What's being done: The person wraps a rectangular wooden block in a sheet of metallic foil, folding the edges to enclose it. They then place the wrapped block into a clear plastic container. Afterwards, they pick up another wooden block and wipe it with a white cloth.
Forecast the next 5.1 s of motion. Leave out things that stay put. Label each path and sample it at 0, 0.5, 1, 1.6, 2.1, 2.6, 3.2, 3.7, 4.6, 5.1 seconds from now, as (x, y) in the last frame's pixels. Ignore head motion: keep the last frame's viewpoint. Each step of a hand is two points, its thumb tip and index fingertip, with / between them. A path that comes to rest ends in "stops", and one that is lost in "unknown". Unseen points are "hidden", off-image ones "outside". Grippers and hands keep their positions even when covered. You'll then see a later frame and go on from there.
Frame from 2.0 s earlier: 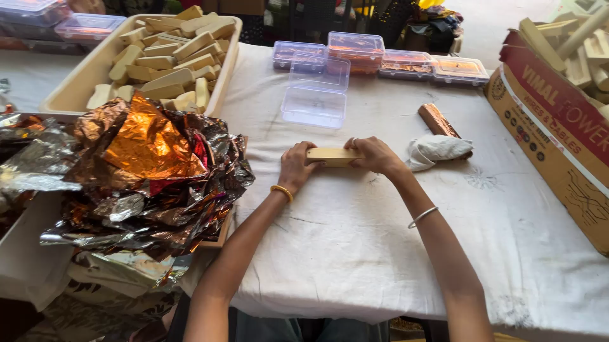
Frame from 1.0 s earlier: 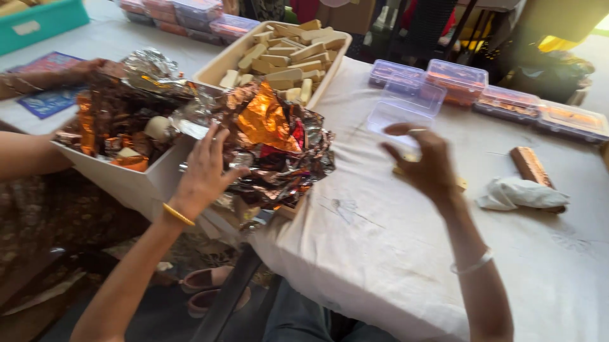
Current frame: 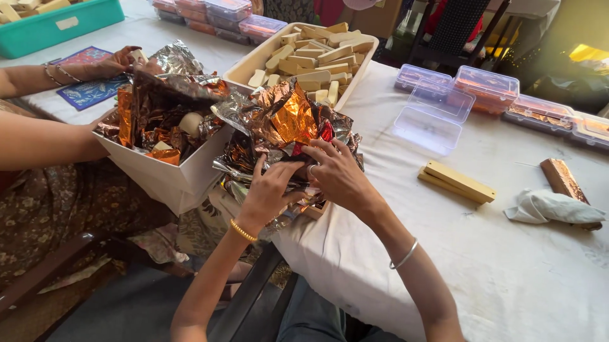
stacked rectangular wooden blocks: (457, 183) (457, 183) (457, 183) (457, 183) (457, 183) (457, 183) (457, 183) (457, 185) (543, 125) (500, 136)
silver and copper foil sheet: (290, 181) (316, 179) (421, 174) (511, 141) (445, 175) (462, 181) (420, 157) (417, 142) (407, 173) (444, 163)
left hand: (305, 197)/(301, 162) (308, 194)/(299, 160) (365, 197)/(347, 142) (443, 88)/(434, 105) (461, 116)/(452, 122) (448, 125)/(440, 116) (414, 115)/(408, 95) (407, 106)/(400, 86) (391, 146)/(383, 137) (437, 165)/(438, 155)
right hand: (313, 186)/(314, 180) (346, 182)/(349, 179) (486, 147)/(492, 138) outside (485, 145)/(517, 118) (511, 133)/(513, 133) (462, 186)/(470, 166) (461, 197)/(459, 177) (535, 151)/(562, 133) (501, 158)/(512, 138)

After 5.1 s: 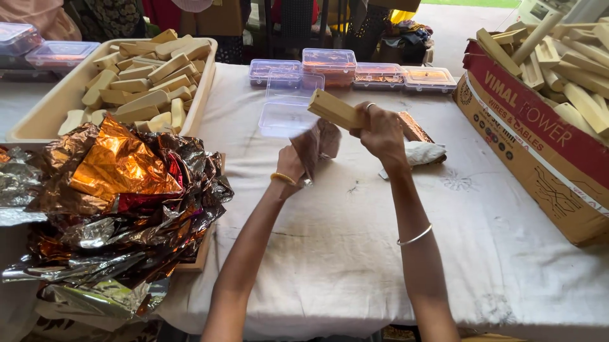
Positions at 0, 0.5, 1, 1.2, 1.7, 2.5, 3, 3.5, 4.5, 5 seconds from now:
stacked rectangular wooden blocks: (343, 113) (347, 111) (332, 142) (318, 146) (330, 159) (324, 157) (325, 158) (325, 157) (328, 162) (326, 166)
silver and copper foil sheet: (316, 147) (332, 195) (327, 199) (318, 194) (321, 191) (321, 197) (321, 198) (323, 192) (323, 198) (312, 199)
left hand: (310, 152)/(308, 142) (329, 166)/(330, 148) (337, 202)/(331, 172) (329, 218)/(332, 180) (329, 210)/(329, 177) (326, 225)/(330, 179) (331, 228)/(330, 179) (332, 222)/(329, 180) (347, 211)/(334, 195) (335, 147)/(336, 145)
right hand: (354, 132)/(356, 110) (359, 131)/(362, 109) (342, 158)/(343, 139) (327, 162)/(325, 144) (346, 169)/(341, 153) (337, 165)/(334, 147) (328, 147)/(333, 146) (327, 155)/(330, 148) (331, 173)/(334, 155) (326, 175)/(327, 150)

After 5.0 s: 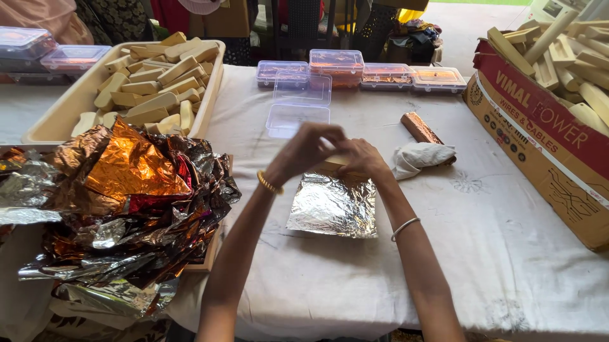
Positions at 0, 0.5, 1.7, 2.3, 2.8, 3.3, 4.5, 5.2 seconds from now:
silver and copper foil sheet: (333, 201) (333, 201) (333, 201) (333, 201) (333, 201) (333, 201) (347, 191) (343, 175)
left hand: (346, 148)/(347, 146) outside/(373, 333) outside/(406, 295) (436, 338)/(489, 337) (405, 297)/(430, 255) (326, 152)/(319, 125) (326, 165)/(320, 153) (318, 162)/(322, 149)
right hand: (336, 177)/(338, 151) (340, 172)/(344, 154) (345, 174)/(349, 155) (343, 177)/(348, 155) (344, 178)/(348, 156) (342, 172)/(348, 155) (352, 173)/(347, 153) (353, 171)/(345, 145)

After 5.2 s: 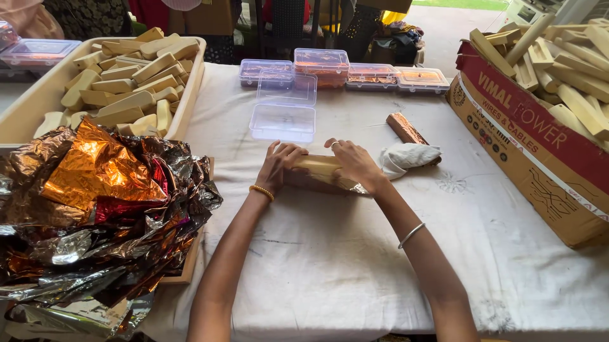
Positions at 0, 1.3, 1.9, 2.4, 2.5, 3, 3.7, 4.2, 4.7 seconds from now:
left hand: (302, 164)/(306, 151) (306, 164)/(305, 151) (310, 172)/(304, 161) (315, 175)/(303, 161) (316, 170)/(305, 154) (309, 171)/(303, 149) (309, 163)/(300, 154) (311, 168)/(302, 152) (312, 171)/(303, 154)
right hand: (336, 173)/(328, 147) (326, 168)/(329, 152) (334, 169)/(335, 158) (327, 165)/(332, 159) (327, 165)/(332, 158) (326, 165)/(329, 144) (332, 170)/(341, 156) (337, 172)/(342, 153) (339, 176)/(343, 155)

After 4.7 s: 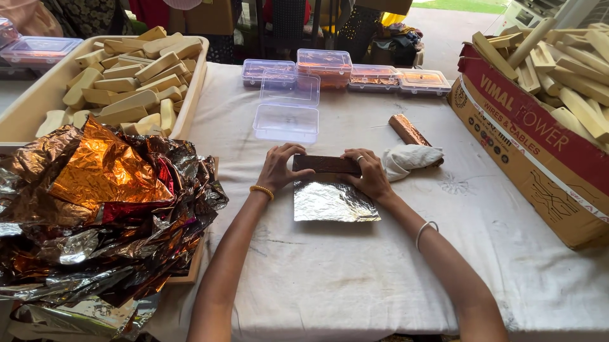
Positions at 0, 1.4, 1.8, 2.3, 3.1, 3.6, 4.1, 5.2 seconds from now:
silver and copper foil sheet: (332, 188) (329, 174) (329, 176) (330, 180) (326, 171) (326, 172) (325, 175) (325, 179)
left hand: (312, 172)/(303, 155) (293, 178)/(283, 137) (313, 163)/(297, 131) (317, 174)/(307, 143) (320, 168)/(306, 147) (315, 179)/(305, 143) (319, 171)/(304, 146) (317, 172)/(308, 150)

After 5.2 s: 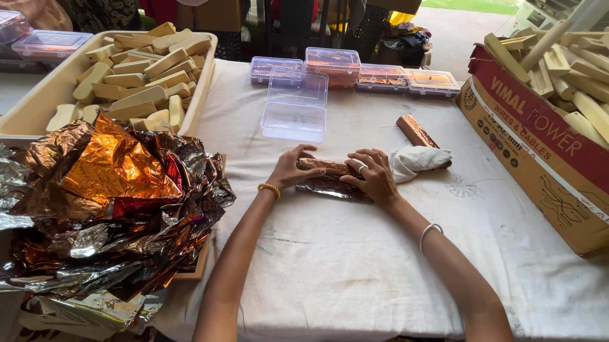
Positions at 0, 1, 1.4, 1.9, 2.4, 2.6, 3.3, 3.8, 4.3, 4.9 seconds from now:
silver and copper foil sheet: (332, 178) (332, 171) (331, 172) (331, 175) (331, 175) (331, 175) (335, 166) (349, 121) (338, 157) (335, 159)
open clear plastic container: (295, 112) (295, 112) (295, 112) (295, 112) (295, 112) (295, 112) (293, 122) (324, 150) (334, 153) (335, 155)
left hand: (324, 171)/(315, 147) (321, 180)/(319, 151) (320, 172)/(314, 147) (314, 186)/(308, 139) (290, 155)/(292, 125) (287, 160)/(293, 123) (296, 146)/(293, 133) (341, 178)/(348, 164) (358, 184)/(349, 183) (356, 186)/(348, 185)
right hand: (341, 180)/(347, 162) (342, 179)/(349, 162) (339, 183)/(348, 164) (339, 196)/(343, 164) (341, 192)/(343, 162) (340, 191)/(343, 162) (346, 175)/(344, 151) (359, 138)/(365, 115) (353, 166)/(351, 147) (347, 167)/(345, 149)

